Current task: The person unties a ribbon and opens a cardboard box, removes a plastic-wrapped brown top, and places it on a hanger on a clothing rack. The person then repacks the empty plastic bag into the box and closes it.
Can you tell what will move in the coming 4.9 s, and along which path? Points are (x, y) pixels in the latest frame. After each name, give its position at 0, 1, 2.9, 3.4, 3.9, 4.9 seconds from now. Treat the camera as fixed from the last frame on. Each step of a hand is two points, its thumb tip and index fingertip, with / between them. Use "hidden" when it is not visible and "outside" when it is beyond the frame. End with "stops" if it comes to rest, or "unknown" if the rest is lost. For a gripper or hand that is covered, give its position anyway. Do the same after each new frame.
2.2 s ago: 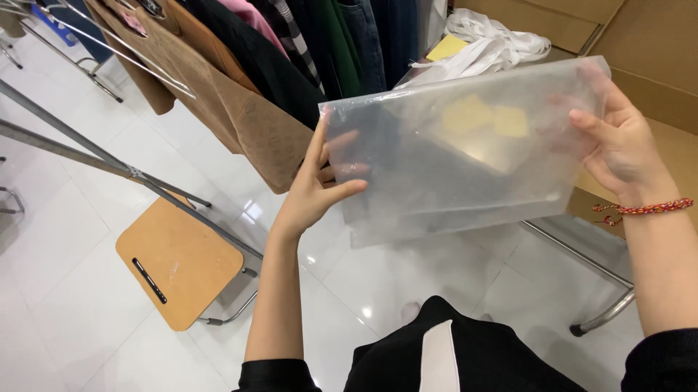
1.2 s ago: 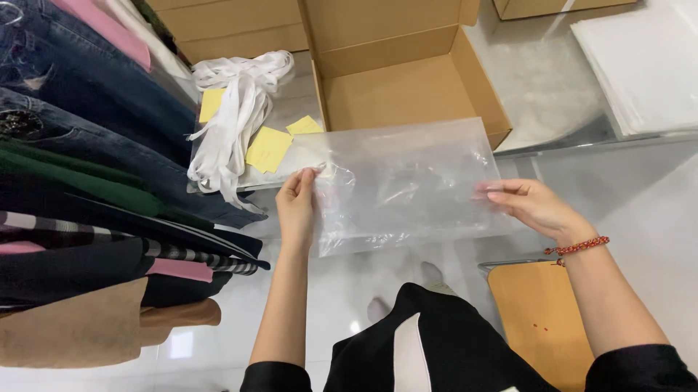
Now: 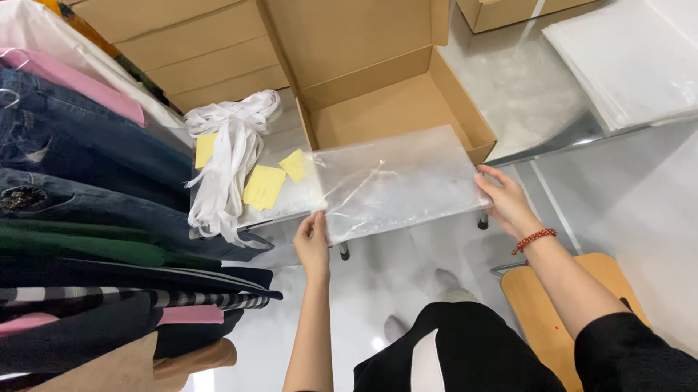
clear plastic bag: (398, 183) outside hidden hidden (614, 29) (614, 29)
cardboard box with hinged lid: (380, 96) (380, 96) (377, 99) (378, 87) (392, 113) (387, 114)
left hand: (321, 214)/(321, 213) (595, 67)/(581, 63) (315, 172)/(303, 157) (314, 153)/(304, 147) (309, 153)/(312, 158) (316, 166)/(315, 154)
right hand: (476, 176)/(478, 169) (670, 73)/(681, 88) unknown

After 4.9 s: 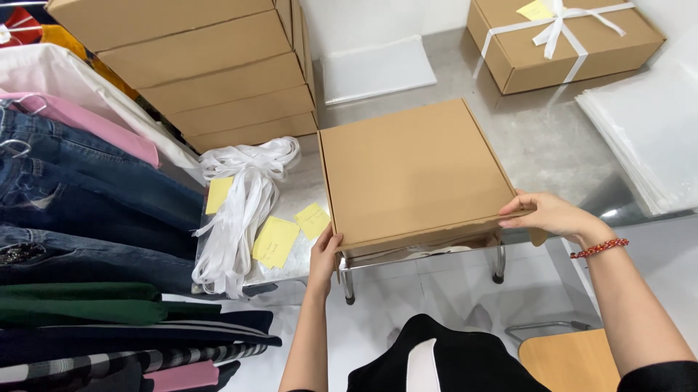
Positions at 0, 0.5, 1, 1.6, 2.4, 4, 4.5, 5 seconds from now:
cardboard box with hinged lid: (414, 176) (431, 161) (471, 118) (476, 89) (469, 91) outside outside outside
left hand: (339, 236)/(338, 219) (308, 187)/(327, 175) (322, 110)/(329, 101) (337, 65)/(339, 60) (364, 91)/(346, 73) outside outside outside
right hand: (502, 227)/(498, 219) (539, 188)/(528, 150) (608, 97)/(611, 65) (646, 36)/(624, 29) (588, 66)/(598, 36) unknown

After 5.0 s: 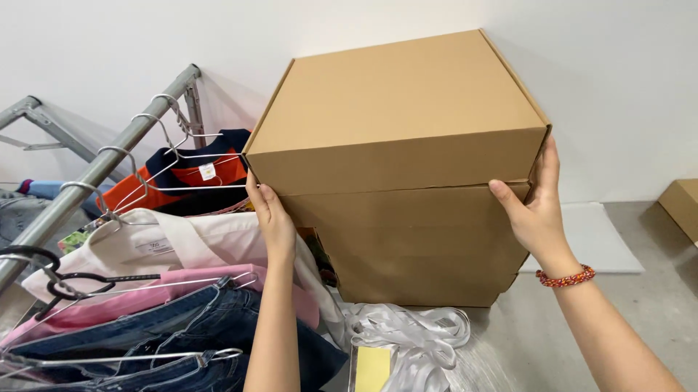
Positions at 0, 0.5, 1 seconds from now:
cardboard box with hinged lid: (398, 118) (446, 118) (443, 119)
left hand: (262, 186)/(250, 165) (324, 183)/(294, 165) (352, 189)/(307, 173)
right hand: (493, 181)/(547, 131) (530, 177)/(577, 138) (546, 179)/(590, 147)

